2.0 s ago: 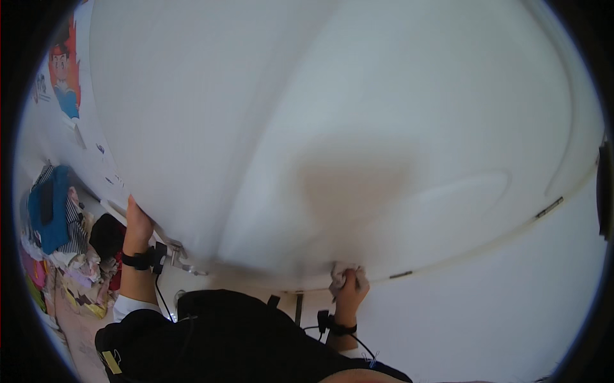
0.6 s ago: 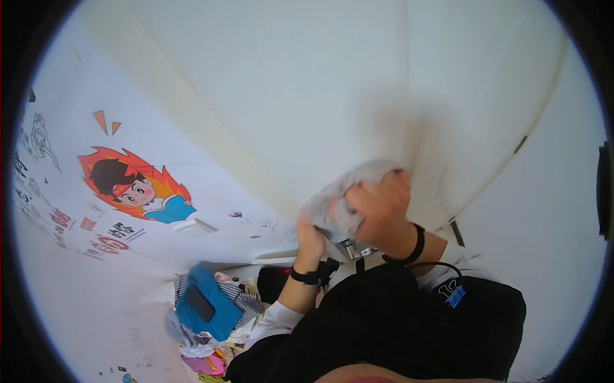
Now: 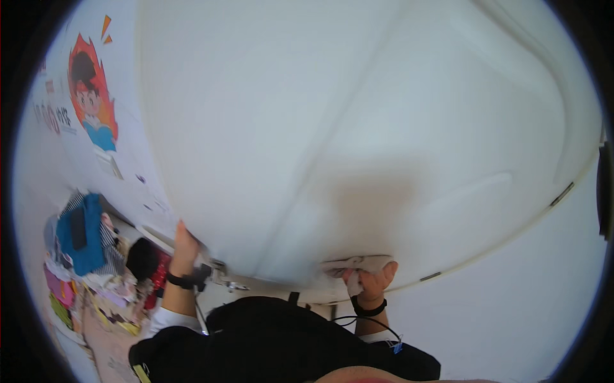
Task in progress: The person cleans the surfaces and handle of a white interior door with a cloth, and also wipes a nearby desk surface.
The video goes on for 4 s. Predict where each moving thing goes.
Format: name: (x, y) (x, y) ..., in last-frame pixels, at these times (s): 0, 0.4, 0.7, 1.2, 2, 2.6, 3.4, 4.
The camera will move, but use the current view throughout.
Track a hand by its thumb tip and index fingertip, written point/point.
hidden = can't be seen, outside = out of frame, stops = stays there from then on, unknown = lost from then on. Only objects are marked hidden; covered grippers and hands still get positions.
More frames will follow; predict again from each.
gray cleaning cloth: (358, 265) (403, 271) (410, 273) (401, 279) (295, 272) (337, 282) (425, 261) (383, 271)
white interior door: (355, 144) (375, 142) (370, 151) (360, 164) (331, 173) (335, 162) (356, 161) (348, 152)
left hand: (185, 218)/(200, 210) (173, 216)/(186, 207) (164, 215)/(175, 205) (161, 214)/(174, 202) (215, 221)/(236, 211) (217, 223)/(240, 212) (180, 225)/(197, 216) (164, 216)/(172, 203)
right hand: (353, 266)/(360, 273) (405, 270)/(403, 271) (415, 270)/(409, 275) (412, 271)/(405, 273) (291, 277)/(294, 276) (359, 285)/(349, 272) (433, 260)/(435, 254) (381, 271)/(385, 272)

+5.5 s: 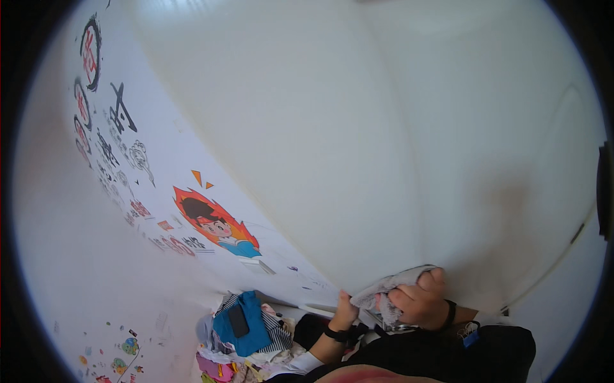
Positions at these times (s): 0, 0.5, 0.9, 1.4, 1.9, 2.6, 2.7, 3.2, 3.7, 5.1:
gray cleaning cloth: (391, 288) (518, 253) (562, 226) (541, 235) (368, 281) (345, 276) (348, 276) (348, 276) (345, 275) (448, 285)
white interior door: (403, 148) (442, 159) (477, 137) (457, 155) (447, 158) (472, 193) (466, 192) (462, 177) (411, 191) (455, 119)
left hand: (344, 287)/(362, 276) (327, 292)/(336, 277) (320, 290)/(333, 278) (342, 286)/(355, 274) (376, 285)/(379, 273) (380, 292)/(382, 281) (374, 292)/(377, 272) (375, 299)/(379, 278) (374, 299)/(377, 277) (348, 282)/(369, 277)
right hand: (391, 300)/(397, 297) (514, 260)/(521, 260) (561, 224)/(564, 219) (547, 226)/(545, 221) (362, 276)/(377, 280) (339, 276)/(350, 286) (340, 277)/(351, 286) (342, 277)/(349, 279) (340, 272)/(350, 276) (439, 294)/(454, 288)

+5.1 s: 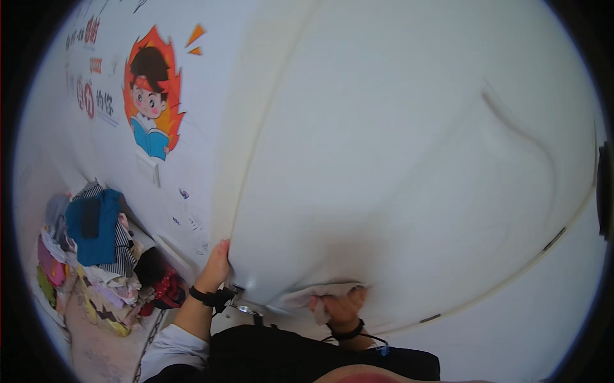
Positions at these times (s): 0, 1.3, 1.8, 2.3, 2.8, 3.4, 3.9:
gray cleaning cloth: (321, 293) (405, 305) (286, 287) (280, 280) (279, 289) (359, 307) (390, 308)
white interior door: (403, 177) (338, 219) (308, 220) (331, 227) (317, 216) (370, 213) (382, 199)
left hand: (224, 241)/(243, 246) (211, 241)/(221, 236) (234, 255)/(246, 259) (240, 256)/(253, 262) (225, 247)/(234, 246) (208, 242)/(217, 241) (210, 242)/(221, 240)
right hand: (311, 297)/(325, 299) (411, 305)/(416, 299) (286, 290)/(294, 296) (279, 280)/(286, 287) (268, 295)/(279, 300) (351, 310)/(360, 313) (392, 308)/(397, 309)

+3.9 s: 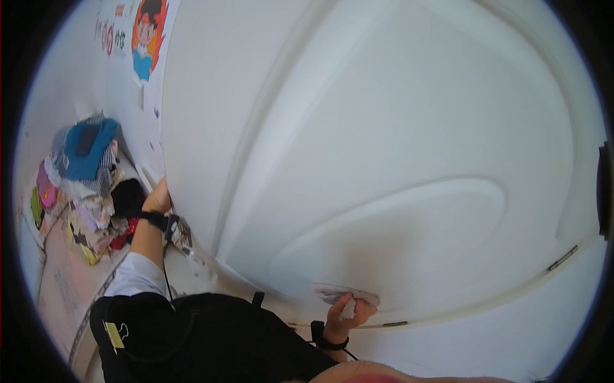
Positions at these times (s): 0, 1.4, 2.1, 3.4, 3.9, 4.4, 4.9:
gray cleaning cloth: (345, 294) (194, 233) (318, 257) (372, 300) (362, 299) (229, 211) (177, 183)
white interior door: (369, 168) (260, 156) (330, 166) (364, 166) (321, 161) (317, 150) (324, 178)
left hand: (177, 170)/(190, 173) (181, 196)/(190, 194) (193, 204)/(202, 195) (172, 183)/(192, 175) (166, 193)/(188, 182) (187, 199)/(201, 200) (191, 208)/(203, 207)
right hand: (349, 296)/(354, 299) (188, 230)/(191, 238) (329, 255)/(338, 258) (377, 304)/(389, 299) (374, 301)/(376, 296) (237, 215)/(243, 219) (176, 186)/(180, 188)

